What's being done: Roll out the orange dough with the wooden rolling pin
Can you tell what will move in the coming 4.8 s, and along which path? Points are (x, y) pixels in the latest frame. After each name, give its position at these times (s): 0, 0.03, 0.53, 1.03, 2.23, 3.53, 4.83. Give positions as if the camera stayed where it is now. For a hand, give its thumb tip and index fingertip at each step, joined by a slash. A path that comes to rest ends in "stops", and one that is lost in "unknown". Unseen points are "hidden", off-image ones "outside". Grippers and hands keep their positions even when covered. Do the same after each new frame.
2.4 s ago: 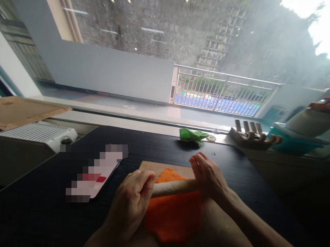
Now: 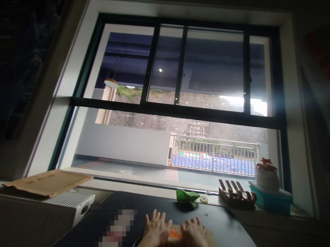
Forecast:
wooden rolling pin: (174, 242) (175, 239) outside (176, 243) outside (178, 240) outside
left hand: (170, 223)/(164, 216) (170, 220)/(163, 214) (174, 237)/(168, 225) (171, 219)/(165, 213) (172, 237)/(168, 226) (173, 220)/(168, 211) (170, 241)/(169, 229)

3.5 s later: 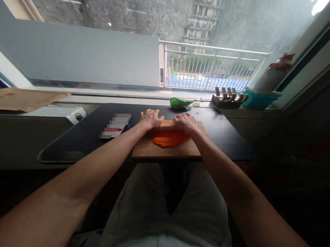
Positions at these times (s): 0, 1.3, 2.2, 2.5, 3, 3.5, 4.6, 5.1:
left hand: (164, 117)/(159, 113) (161, 128)/(160, 122) (160, 127)/(158, 121) (160, 116)/(156, 112) (161, 124)/(159, 119) (161, 119)/(159, 117) stops
right hand: (176, 119)/(176, 122) (174, 132)/(175, 125) (173, 131)/(174, 124) (172, 116)/(173, 120) (174, 125)/(174, 128) (174, 121)/(175, 126) stops

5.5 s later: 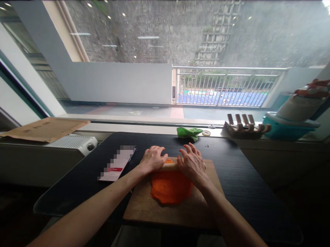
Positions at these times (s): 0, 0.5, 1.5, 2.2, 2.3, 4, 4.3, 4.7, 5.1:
wooden rolling pin: (172, 167) (170, 170) (175, 166) (177, 159) (177, 157) hidden hidden (176, 156) (172, 157)
left hand: (166, 154)/(164, 150) (163, 157)/(164, 152) (164, 163)/(165, 152) (165, 160)/(166, 149) (168, 157)/(168, 148) unknown
right hand: (180, 156)/(179, 153) (178, 157)/(175, 151) (186, 166)/(184, 156) (190, 157)/(187, 151) (188, 154)/(186, 150) unknown

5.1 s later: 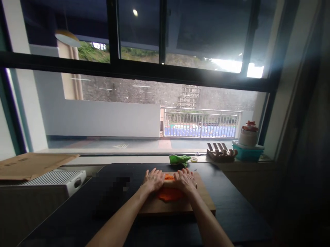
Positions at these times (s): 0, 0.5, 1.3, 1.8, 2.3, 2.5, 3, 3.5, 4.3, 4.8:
wooden rolling pin: (169, 183) (167, 187) (168, 188) (171, 189) (171, 194) (171, 187) (171, 198) (172, 185) stops
left hand: (164, 175)/(163, 173) (154, 174)/(154, 169) (130, 174)/(121, 167) (173, 165)/(172, 172) (171, 177)/(170, 177) (166, 178)/(166, 178) (166, 190)/(163, 181) (168, 175)/(165, 171) (170, 173)/(167, 168) (170, 173)/(167, 167)
right hand: (176, 174)/(177, 175) (177, 183)/(178, 182) (177, 184)/(178, 185) (178, 183)/(177, 185) (179, 187)/(178, 189) (178, 176)/(178, 178) (178, 195)/(179, 187) unknown

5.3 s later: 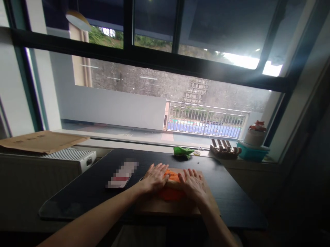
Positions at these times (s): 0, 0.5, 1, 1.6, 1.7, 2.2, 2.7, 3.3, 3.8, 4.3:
wooden rolling pin: (173, 185) (176, 176) (175, 183) (176, 178) (174, 180) (176, 178) (174, 182) (176, 175) (173, 181) (176, 173)
left hand: (170, 173)/(169, 165) (172, 161)/(169, 157) (171, 173)/(168, 166) (172, 166)/(169, 160) (171, 170)/(169, 164) (171, 167)/(168, 161) (170, 173)/(168, 166) (171, 160)/(168, 157) (167, 172)/(168, 168) (171, 157)/(168, 154)

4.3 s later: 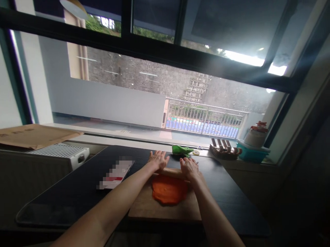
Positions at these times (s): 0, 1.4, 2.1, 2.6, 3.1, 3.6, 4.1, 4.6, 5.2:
wooden rolling pin: (174, 173) (170, 176) (172, 177) (173, 186) (172, 181) (173, 188) (172, 181) (174, 195) (173, 191)
left hand: (169, 157)/(166, 153) (161, 163)/(160, 156) (165, 160)/(164, 156) (168, 172)/(164, 164) (167, 165)/(163, 159) (168, 177)/(165, 168) (168, 167)/(164, 161) (165, 189)/(165, 178) (166, 182)/(165, 174)
right hand: (181, 159)/(182, 162) (179, 170)/(180, 173) (180, 164)/(182, 165) (183, 181)/(184, 180) (181, 173)/(182, 176) (183, 187)/(188, 179) (180, 175)/(182, 175) (183, 202)/(186, 188) (182, 195)/(184, 184)

